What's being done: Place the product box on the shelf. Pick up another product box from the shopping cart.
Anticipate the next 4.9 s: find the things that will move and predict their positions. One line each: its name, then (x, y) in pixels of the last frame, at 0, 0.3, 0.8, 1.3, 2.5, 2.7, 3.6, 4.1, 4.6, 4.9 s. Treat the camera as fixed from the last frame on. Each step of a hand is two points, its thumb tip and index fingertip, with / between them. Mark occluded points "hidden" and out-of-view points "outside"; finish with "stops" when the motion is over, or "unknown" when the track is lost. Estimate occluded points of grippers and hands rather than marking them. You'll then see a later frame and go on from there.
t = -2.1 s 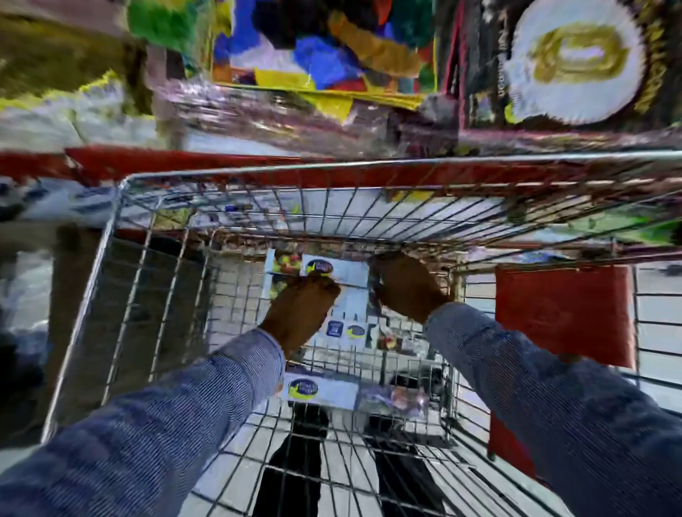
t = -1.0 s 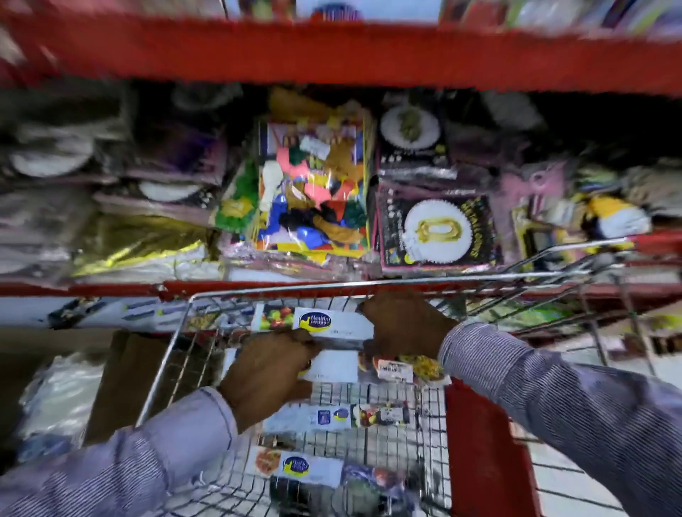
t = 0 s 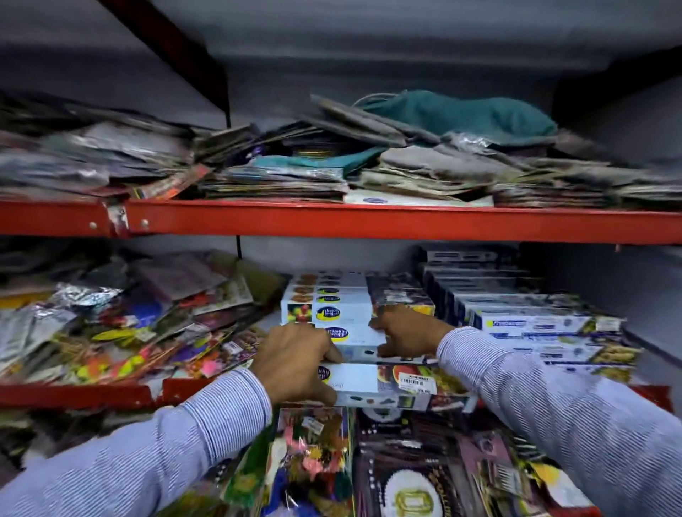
light blue cling film box with price sticker: (364, 384) (359, 388) (353, 380) (350, 356) (359, 350) (358, 351) (358, 361) stops
left hand: (340, 396)/(342, 352) (334, 400)/(335, 358) (339, 392)/(341, 354) (338, 364)/(339, 331) (341, 351)/(348, 335) (339, 351)/(346, 336) (349, 415)/(344, 370) outside outside outside
right hand: (378, 349)/(380, 333) (366, 347)/(363, 326) (372, 336)/(372, 329) (376, 328)/(384, 332) (379, 346)/(377, 332) (383, 349)/(377, 333) (373, 399)/(379, 354) outside outside outside

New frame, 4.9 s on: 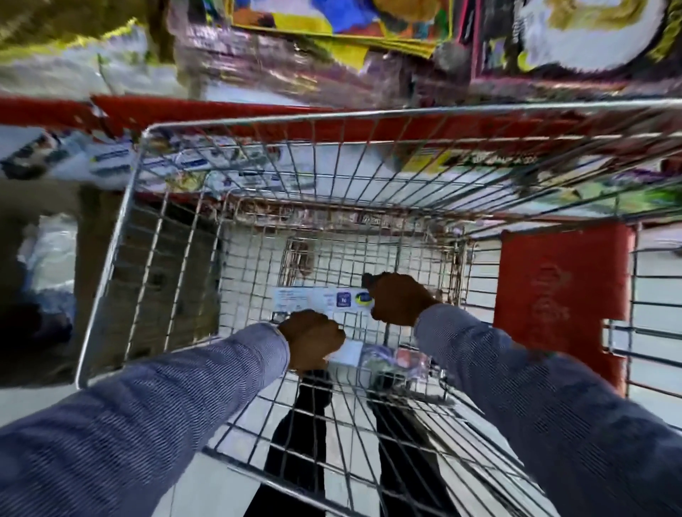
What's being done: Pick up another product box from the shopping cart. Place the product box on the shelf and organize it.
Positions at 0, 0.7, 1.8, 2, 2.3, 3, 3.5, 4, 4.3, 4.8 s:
light blue cling film box with fruit picture: (339, 300) (351, 288) hidden hidden hidden hidden hidden hidden hidden hidden
left hand: (311, 368)/(315, 347) (318, 341)/(325, 330) unknown

